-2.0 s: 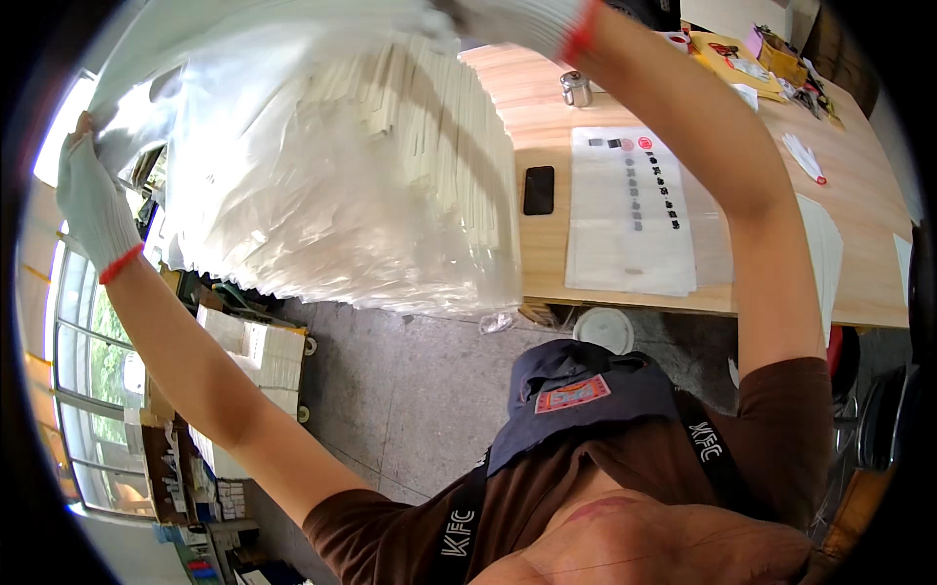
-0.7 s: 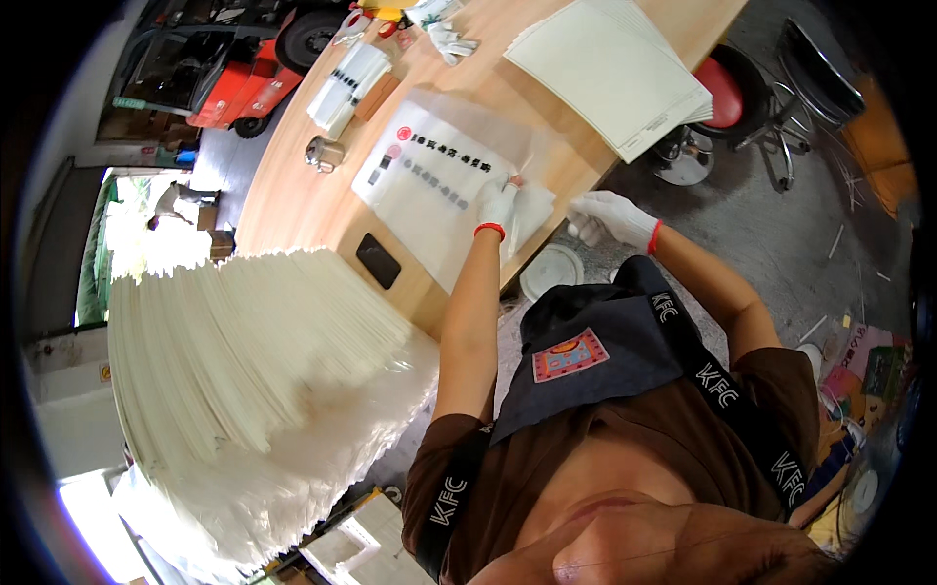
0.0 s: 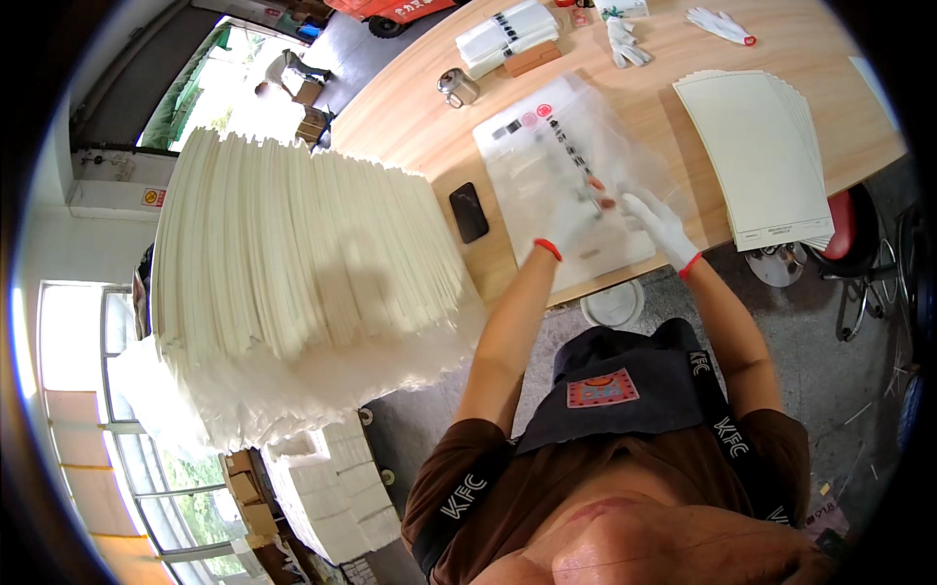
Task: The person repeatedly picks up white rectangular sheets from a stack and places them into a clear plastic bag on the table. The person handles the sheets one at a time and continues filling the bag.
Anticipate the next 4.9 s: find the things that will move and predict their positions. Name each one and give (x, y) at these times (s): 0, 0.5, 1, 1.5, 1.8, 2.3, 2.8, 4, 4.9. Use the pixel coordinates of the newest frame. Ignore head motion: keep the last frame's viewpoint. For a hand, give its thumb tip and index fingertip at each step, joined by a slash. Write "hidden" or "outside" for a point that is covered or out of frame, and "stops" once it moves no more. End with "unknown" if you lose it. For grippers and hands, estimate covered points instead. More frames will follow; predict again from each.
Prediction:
clear printed plastic bag: (586, 168) (590, 174) (640, 210) (601, 193) (616, 199) (568, 198) (602, 205) (605, 229) (609, 239)
white rectangular sheet: (750, 158) (750, 158) (750, 158) (766, 166) (771, 171) (704, 239) (686, 209) (609, 238) (608, 231)
left hand: (607, 200)/(599, 194) (599, 201)/(604, 202) (667, 242)/(676, 229) (627, 230)/(630, 226) (700, 236)/(699, 232) (665, 270)/(662, 234) (559, 181)/(564, 146) (632, 323)/(639, 309) (552, 339)/(551, 338)
right hand: (631, 197)/(622, 193) (635, 227)/(644, 220) (623, 222)/(627, 208) (742, 250)/(740, 229) (751, 242)/(748, 227) (732, 268)/(726, 250) (713, 280)/(726, 272) (690, 280)/(694, 265) (708, 297)/(707, 303)

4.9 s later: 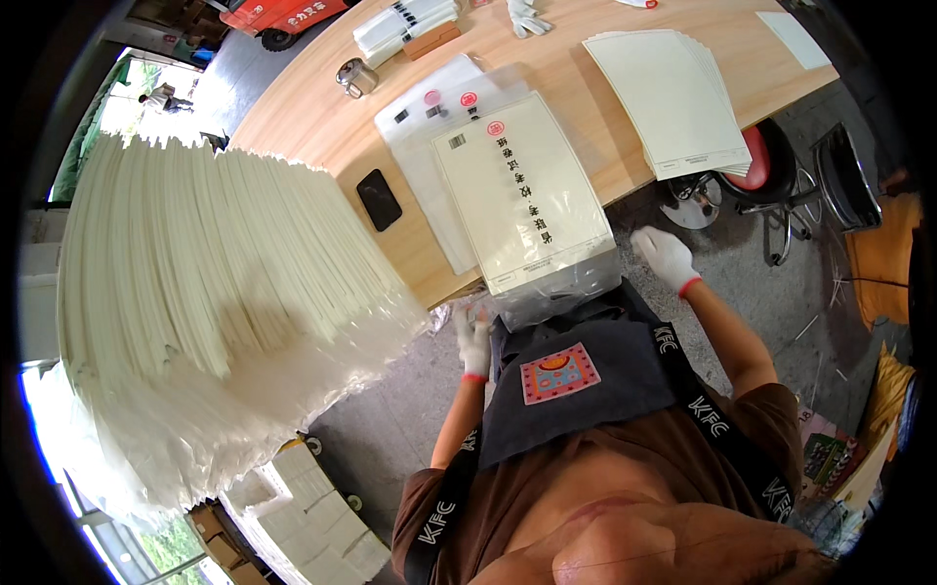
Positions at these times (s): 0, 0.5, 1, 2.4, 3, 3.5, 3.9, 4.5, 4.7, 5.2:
clear printed plastic bag: (527, 202) (398, 158) (47, 324) hidden hidden hidden hidden hidden hidden hidden
white rectangular sheet: (524, 195) (385, 146) (40, 315) hidden hidden hidden hidden hidden hidden hidden
clear printed plastic bag: (476, 120) (476, 120) (476, 120) (498, 146) (505, 156) (483, 148) (520, 137) (523, 174) (517, 156) (494, 159)
white rectangular sheet: (666, 102) (666, 102) (666, 102) (666, 102) (666, 102) (666, 102) (710, 108) (660, 168) (674, 176) (599, 202)
left hand: (488, 314)/(486, 314) (426, 340)/(395, 313) unknown
right hand: (638, 238)/(638, 245) (507, 246)/(488, 220) (40, 279)/(48, 270) (544, 174)/(551, 176) (511, 189)/(507, 166) (640, 187)/(640, 169) (658, 174)/(658, 162) (623, 194)/(622, 195) (647, 204)/(647, 201) (604, 210)/(600, 202)

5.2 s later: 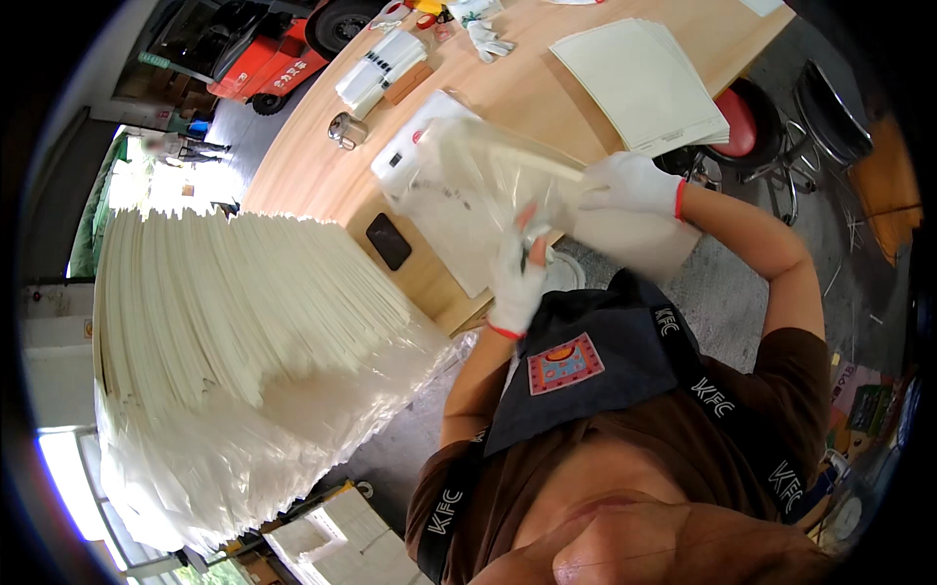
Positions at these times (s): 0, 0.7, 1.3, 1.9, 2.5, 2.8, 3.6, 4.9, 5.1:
clear printed plastic bag: (480, 183) (479, 190) (536, 243) (523, 215) (169, 307) (78, 376) hidden hidden hidden
white rectangular sheet: (564, 197) (522, 218) (534, 243) (518, 207) (167, 268) (70, 368) hidden hidden hidden
clear printed plastic bag: hidden hidden (412, 186) (412, 186) (412, 186) (412, 186) (444, 174) (509, 233) (527, 230)
left hand: (538, 241)/(530, 212) (549, 236)/(549, 220) (531, 356)/(522, 361) (504, 320)/(509, 324) (136, 512)/(114, 481) (101, 523)/(92, 514) (472, 184)/(456, 183) (515, 224)/(516, 230) (520, 226)/(519, 221)
right hand: (593, 208)/(588, 202) (567, 236)/(557, 203) (650, 300)/(655, 292) (621, 239)/(620, 237) (321, 174)/(310, 184) (70, 313)/(93, 308) (595, 185)/(595, 205) (515, 210)/(512, 216) (529, 211)/(531, 215)

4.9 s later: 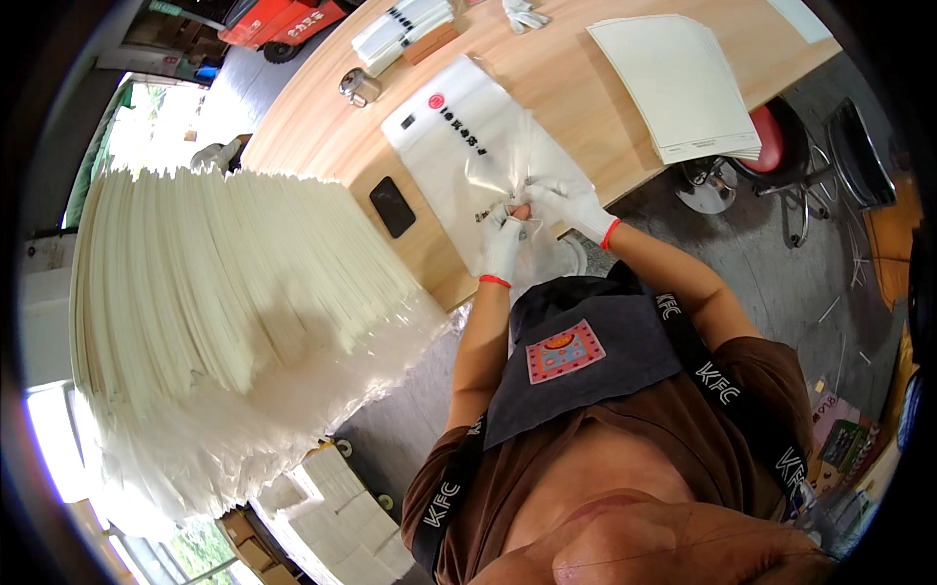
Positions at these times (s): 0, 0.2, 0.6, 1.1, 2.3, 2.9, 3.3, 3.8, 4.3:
clear printed plastic bag: (524, 219) (543, 219) (574, 201) (564, 138) (517, 172) (488, 186) (490, 133) (515, 193) (543, 233)
white rectangular sheet: (669, 88) (669, 88) (669, 88) (669, 88) (689, 177) (635, 223) (599, 234) (523, 239) (527, 248)
left hand: (528, 206)/(528, 211) (533, 208)/(532, 202) (517, 183)/(515, 168) (625, 226)/(642, 212) (630, 237)/(618, 182) (491, 194)/(480, 141) (558, 257)/(567, 247) (582, 256)/(585, 241) (530, 338)/(524, 340)
right hand: (530, 193)/(526, 198) (545, 195)/(546, 199) (616, 189)/(624, 180) (582, 199)/(575, 184) (642, 193)/(638, 182) (635, 211)/(636, 198) (595, 189)/(584, 178) (599, 223)/(599, 194) (648, 293)/(659, 294)

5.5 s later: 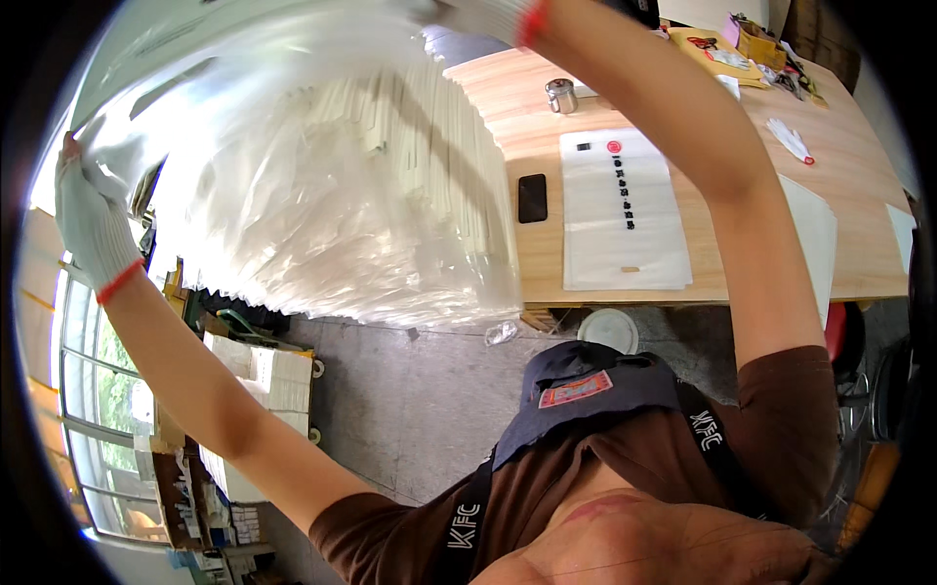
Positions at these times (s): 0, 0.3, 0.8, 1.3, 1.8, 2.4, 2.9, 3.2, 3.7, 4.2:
clear printed plastic bag: (242, 51) (274, 61) hidden hidden hidden hidden hidden hidden hidden hidden
white rectangular sheet: (234, 37) (271, 56) hidden hidden hidden hidden hidden hidden hidden hidden
clear printed plastic bag: (625, 208) (625, 208) (623, 213) (625, 209) (666, 231) (683, 215) (664, 216) (655, 244) (654, 204) (618, 232)
white rectangular sheet: (810, 241) (810, 241) (810, 241) (810, 241) (810, 241) (797, 243) (758, 276) (751, 280) (729, 261) (684, 285)
left hand: (80, 157)/(93, 141) (176, 228)/(162, 223) (623, 272)/(621, 265) (616, 208)/(616, 209) (683, 284)/(698, 279) (680, 262)/(683, 264) (688, 274)/(694, 270) (695, 330)/(707, 288) (651, 202)/(666, 184) (616, 278)/(620, 273)
right hand: outside/(392, 14) (323, 8)/(339, 35) (683, 243)/(671, 259) (634, 240)/(630, 249) (648, 238)/(648, 227) (754, 295)/(756, 287) (730, 316)/(729, 312) (721, 298)/(719, 296) (730, 322)/(735, 319) (687, 337)/(698, 338)

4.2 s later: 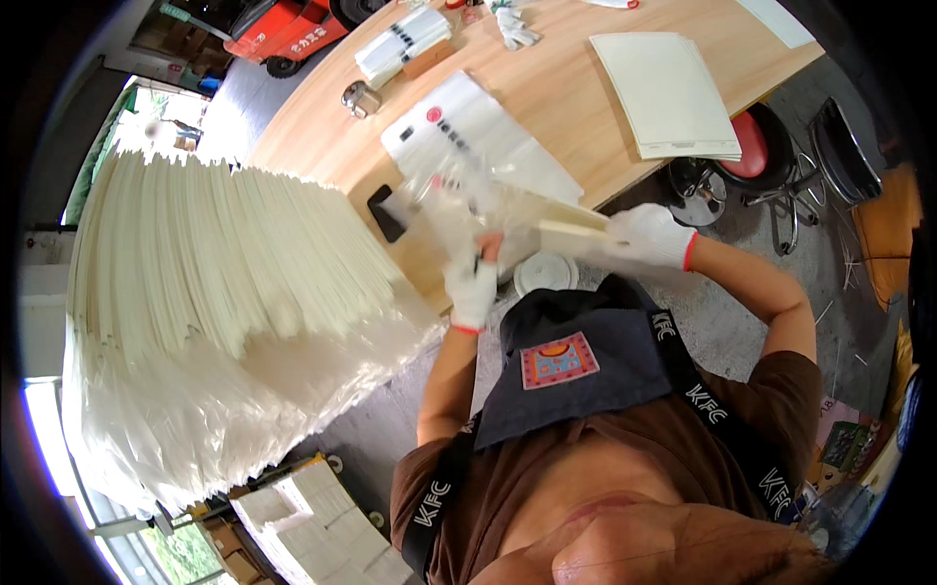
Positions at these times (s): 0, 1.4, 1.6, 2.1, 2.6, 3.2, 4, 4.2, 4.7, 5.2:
clear printed plastic bag: (466, 212) (530, 232) (514, 205) (518, 198) (115, 323) hidden hidden hidden hidden hidden
white rectangular sheet: (564, 234) (530, 232) (517, 202) (515, 189) (95, 299) hidden hidden hidden hidden hidden
clear printed plastic bag: (480, 154) (480, 154) (480, 154) (480, 154) (480, 154) (480, 154) (480, 165) (475, 172) (523, 179) (495, 151)
left hand: (502, 243)/(504, 234) (517, 342)/(517, 337) (504, 308)/(501, 304) (494, 270)/(494, 280) unknown
right hand: (610, 250)/(622, 241) (637, 294)/(644, 294) (629, 260)/(634, 262) (593, 236)/(584, 234) (195, 143)/(216, 159) (160, 250)/(197, 252) (513, 195)/(511, 213) (519, 192)/(523, 195) (513, 181)/(512, 186) (649, 159)/(650, 145)

